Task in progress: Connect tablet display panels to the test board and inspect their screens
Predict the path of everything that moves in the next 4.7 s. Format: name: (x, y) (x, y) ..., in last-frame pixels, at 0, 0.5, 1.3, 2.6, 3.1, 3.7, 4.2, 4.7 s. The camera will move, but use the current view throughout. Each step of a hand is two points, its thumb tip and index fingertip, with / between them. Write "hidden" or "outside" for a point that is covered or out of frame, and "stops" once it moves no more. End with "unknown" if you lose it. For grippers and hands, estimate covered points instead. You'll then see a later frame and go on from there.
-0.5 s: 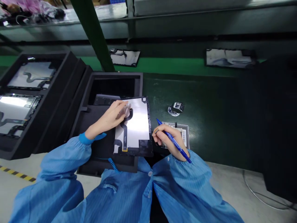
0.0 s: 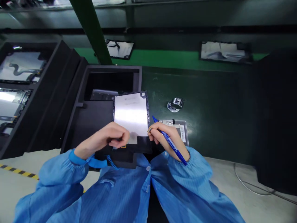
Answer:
tablet display panel: (132, 121) (132, 121) (132, 121) hidden (119, 139) (130, 130) (134, 128) (140, 135)
blue marker pen: (170, 141) (164, 146) (164, 147) hidden (193, 136) (193, 135) (168, 147) (207, 113)
orange flex cable: (150, 132) (144, 136) (144, 139) hidden (151, 130) hidden hidden hidden
clear protective film: hidden hidden hidden hidden (119, 139) (130, 130) (133, 128) (140, 134)
left hand: (129, 132)/(116, 149) (142, 132)/(141, 138) (143, 135)/(142, 141) (130, 126)/(134, 117) (97, 128)/(103, 132) (108, 130)/(119, 124) (115, 135)/(126, 120) (116, 139)/(131, 133)
right hand: (150, 128)/(149, 136) (144, 135)/(145, 142) (144, 139)/(146, 144) unknown

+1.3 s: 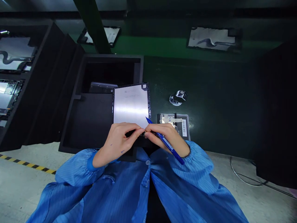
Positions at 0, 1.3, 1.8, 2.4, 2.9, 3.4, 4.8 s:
tablet display panel: (131, 112) hidden (119, 133) (130, 123) (134, 122) (141, 128) (153, 143)
blue marker pen: (165, 141) hidden (196, 130) (196, 129) (170, 141) (216, 104) outside
orange flex cable: (145, 133) hidden (151, 124) hidden hidden hidden hidden
clear protective film: hidden hidden (119, 133) (130, 123) (134, 122) (141, 128) (156, 153)
left hand: (143, 129)/(143, 135) (130, 119)/(135, 109) (96, 122)/(102, 126) (107, 124)/(119, 118) (114, 128)/(126, 113) (116, 133)/(131, 127) (122, 152)/(139, 138)

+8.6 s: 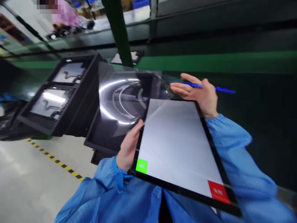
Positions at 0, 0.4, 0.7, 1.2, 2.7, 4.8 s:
tablet display panel: (172, 128) (178, 139) (176, 138) hidden (174, 133) (157, 131)
blue marker pen: (209, 88) (213, 87) (213, 88) (216, 86) (226, 88) hidden
clear protective film: (130, 102) (134, 103) (130, 103) (143, 99) (152, 100) hidden
right hand: (204, 75)/(183, 75) (207, 74)/(187, 75) (203, 74)/(186, 77) (217, 70)/(188, 74) (235, 72)/(199, 72) unknown

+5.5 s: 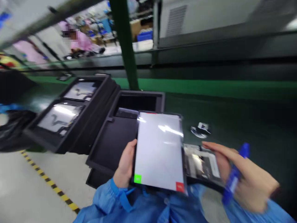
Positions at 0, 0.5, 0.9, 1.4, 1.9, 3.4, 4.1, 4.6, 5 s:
tablet display panel: (160, 151) (152, 150) (152, 151) (157, 147) (165, 178) (158, 141) (158, 141) (158, 141) (155, 142)
blue marker pen: (236, 175) (226, 174) (220, 169) (220, 183) (226, 143) (194, 148) (195, 150) (190, 149) (239, 131)
orange flex cable: hidden hidden hidden hidden hidden (171, 157) (173, 148) (173, 146) (203, 161)
clear protective film: (160, 151) (154, 149) (154, 151) (159, 147) hidden hidden hidden hidden hidden
left hand: (139, 141)/(149, 142) (134, 140)/(139, 141) (135, 139)/(140, 140) (146, 154)/(142, 144) (150, 167)/(150, 157) (162, 148)/(168, 147) (168, 142)/(164, 146) (168, 144)/(165, 147) (140, 135)/(137, 133)
right hand: (212, 152)/(202, 141) (211, 157)/(205, 155) (207, 154)/(201, 151) (190, 160)/(189, 154) (191, 145)/(211, 118) (173, 152)/(181, 147) (176, 146)/(185, 145) (170, 147)/(180, 146) (215, 120)/(226, 118)

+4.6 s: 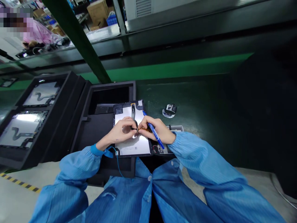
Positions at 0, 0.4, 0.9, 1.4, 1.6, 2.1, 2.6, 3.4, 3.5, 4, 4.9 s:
tablet display panel: (132, 129) (132, 131) (142, 91) (147, 60) (117, 77) stops
tablet display panel: (108, 101) (108, 101) (108, 101) (108, 101) (108, 101) (109, 97) (125, 124) (126, 126) stops
blue marker pen: (154, 130) (191, 106) (181, 109) (182, 108) (187, 107) (168, 137) (183, 137) (170, 141) (166, 143) (164, 143) (162, 145)
orange flex cable: (142, 131) (165, 137) (165, 137) (165, 137) (165, 137) (157, 137) (156, 137) (150, 139) (147, 138) (144, 134) (141, 137)
left hand: (138, 130)/(136, 133) (115, 128)/(113, 126) (121, 93)/(116, 93) (145, 57)/(144, 60) (133, 78)/(132, 72) (112, 101)/(112, 100) (138, 95)/(128, 105) (119, 126)/(119, 154) (115, 127)/(128, 148) (116, 128)/(119, 146) unknown
right hand: (137, 133)/(146, 129) (174, 100)/(183, 96) (168, 103)/(174, 101) (169, 101)/(170, 102) (174, 100)/(176, 97) (153, 139)/(151, 129) (165, 134)/(165, 130) (153, 133)/(152, 137) (148, 135)/(148, 139) (146, 134)/(145, 139) (143, 137)/(142, 141)

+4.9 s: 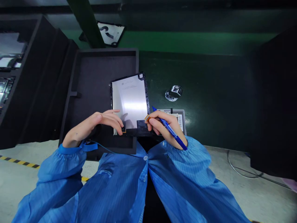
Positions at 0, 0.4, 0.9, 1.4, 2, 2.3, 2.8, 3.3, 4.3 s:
blue marker pen: (169, 128) (168, 127) (165, 132) (164, 134) (163, 134) (162, 134) (162, 134) (162, 134) (159, 133)
orange flex cable: (147, 119) (146, 118) (143, 125) (142, 125) (142, 125) (142, 125) (142, 125) (146, 126) (156, 109)
right hand: (148, 119)/(146, 123) (147, 118)/(145, 122) (143, 124)/(142, 128) (142, 125)/(142, 129) (142, 125)/(142, 129) (141, 125)/(141, 129) (142, 125)/(142, 130) (145, 125)/(147, 131) (138, 121)/(146, 131)

